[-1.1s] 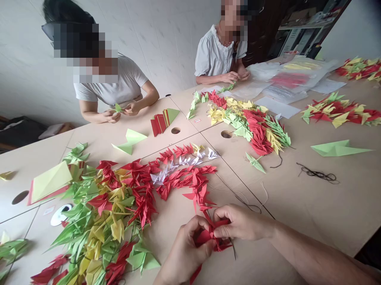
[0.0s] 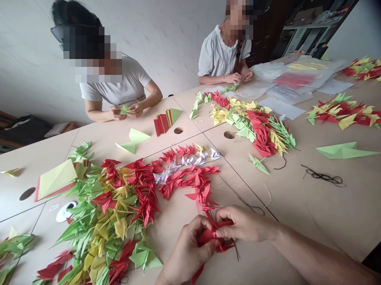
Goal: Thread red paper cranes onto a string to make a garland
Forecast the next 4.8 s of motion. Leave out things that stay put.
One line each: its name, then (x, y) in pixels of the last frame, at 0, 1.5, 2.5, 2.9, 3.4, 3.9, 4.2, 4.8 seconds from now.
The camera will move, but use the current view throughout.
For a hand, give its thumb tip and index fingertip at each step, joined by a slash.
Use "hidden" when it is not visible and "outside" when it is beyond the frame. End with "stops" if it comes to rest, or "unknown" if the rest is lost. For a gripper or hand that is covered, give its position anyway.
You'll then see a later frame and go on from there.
red paper crane: (214, 234) (214, 226) (214, 229) (215, 229) (215, 228) (218, 229) stops
short black string: (236, 250) (237, 245) (235, 250) (235, 250) (235, 249) (237, 251) (237, 252) (235, 261)
left hand: (220, 243)/(214, 235) (214, 233)/(210, 237) (220, 236)/(209, 229) (220, 239)/(210, 230) (222, 242)/(210, 230) (219, 237)/(214, 233) (222, 238)/(215, 234) (220, 235)/(214, 227)
right hand: (213, 236)/(217, 235) (213, 238)/(217, 234) (214, 233)/(222, 234) (215, 232)/(221, 234) (217, 235)/(223, 234) (219, 239)/(225, 238) (223, 240)/(229, 237) (223, 234)/(228, 229)

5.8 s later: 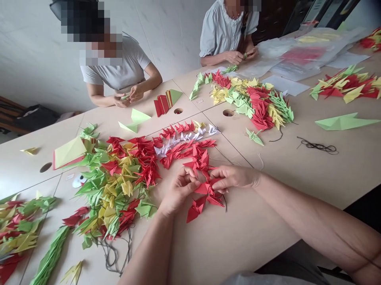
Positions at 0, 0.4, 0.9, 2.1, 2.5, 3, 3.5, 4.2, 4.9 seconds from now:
red paper crane: (207, 188) (208, 198) (203, 187) (203, 174) (207, 173) stops
short black string: (225, 203) (225, 204) (223, 196) (223, 199) (224, 200) (224, 200) (222, 199) (219, 197) hidden
left hand: (201, 181)/(192, 178) (182, 172)/(179, 172) (186, 172)/(184, 175) (192, 174)/(188, 170) (193, 175)/(191, 171) (199, 202)/(197, 185) (214, 219)/(206, 199) (211, 209)/(211, 202) (211, 210)/(218, 207)
right hand: (211, 190)/(213, 190) (213, 205)/(217, 205) (210, 190)/(210, 193) (210, 173)/(208, 176) (236, 113)/(236, 98) (225, 208)/(218, 202) (222, 199)/(224, 209) (225, 203)/(224, 209) (220, 204)/(212, 199)

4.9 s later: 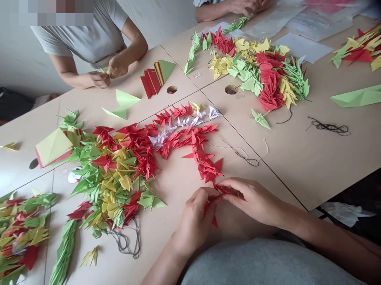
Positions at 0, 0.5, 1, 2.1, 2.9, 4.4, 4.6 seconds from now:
red paper crane: (218, 192) (218, 188) (216, 187) (213, 192) (214, 193) (211, 187) (209, 182)
left hand: (214, 200)/(221, 198) (216, 191)/(215, 190) (217, 191)/(214, 188) (216, 198)/(214, 195) (220, 201)/(214, 199) (218, 197)/(208, 195) (211, 188)/(207, 191)
right hand: (223, 194)/(215, 189) (220, 189)/(226, 194) (215, 192)/(223, 194) (213, 194)/(221, 199) (214, 193)/(221, 199) (216, 192)/(214, 181) (216, 189)/(214, 190)

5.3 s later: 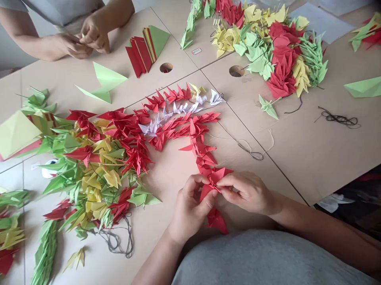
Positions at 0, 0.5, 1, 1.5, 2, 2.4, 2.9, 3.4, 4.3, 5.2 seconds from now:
red paper crane: (213, 183) (212, 184) (210, 182) (212, 180) (211, 181) (214, 186) (216, 186) (216, 188) (221, 191) (219, 192)
left hand: (216, 191)/(211, 186) (215, 193)/(208, 186) (212, 192)/(207, 184) (213, 186)/(209, 187) (213, 185)/(206, 187) (217, 190)/(210, 193) (218, 190)/(211, 192) (224, 200)/(212, 190) (220, 194)/(217, 195) (224, 200)/(214, 192)

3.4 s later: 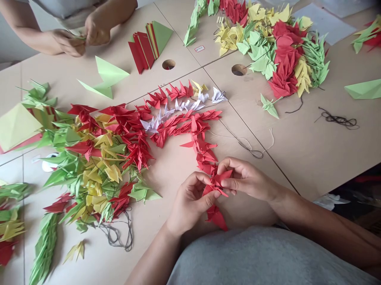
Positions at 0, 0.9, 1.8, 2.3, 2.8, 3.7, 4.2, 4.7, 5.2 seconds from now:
red paper crane: (216, 184) (221, 187) (219, 188) (223, 189) (224, 144) stops
red paper crane: (216, 216) (216, 216) (216, 216) (216, 216) (216, 216) (213, 187) (215, 183) (217, 190) (219, 193)
short black string: hidden hidden hidden (219, 177) (225, 157) (227, 153) stops
left hand: (224, 195)/(212, 186) (220, 190)/(216, 191) (223, 195)/(214, 188) (212, 186)/(206, 183) (205, 209)/(223, 203) (202, 182)/(209, 178) (211, 184)/(211, 178) (218, 193)/(213, 191) (225, 202)/(214, 197)
right hand: (219, 183)/(221, 179) (220, 185)/(220, 181) (219, 184)/(222, 181) (224, 182)/(227, 180) (240, 156)/(239, 138) (213, 187)/(207, 188) (215, 182)/(213, 179) (215, 189)/(223, 188) (217, 196)/(225, 194)

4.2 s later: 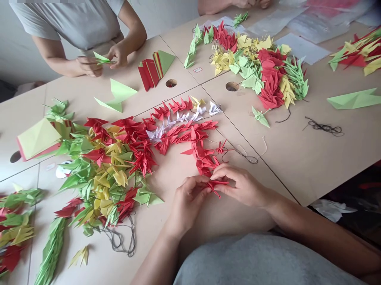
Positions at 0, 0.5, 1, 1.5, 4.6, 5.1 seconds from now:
red paper crane: (213, 186) (215, 192) (216, 195) (219, 199) (233, 221) (233, 221)
left hand: (210, 188)/(210, 182) (216, 195)/(211, 194) (222, 203)/(213, 199) (223, 207)/(213, 201) unknown
right hand: (213, 186)/(212, 183) (213, 192)/(221, 191) (214, 197)/(223, 197) (218, 197)/(225, 199) (220, 175)/(220, 184) (219, 187)/(215, 190)

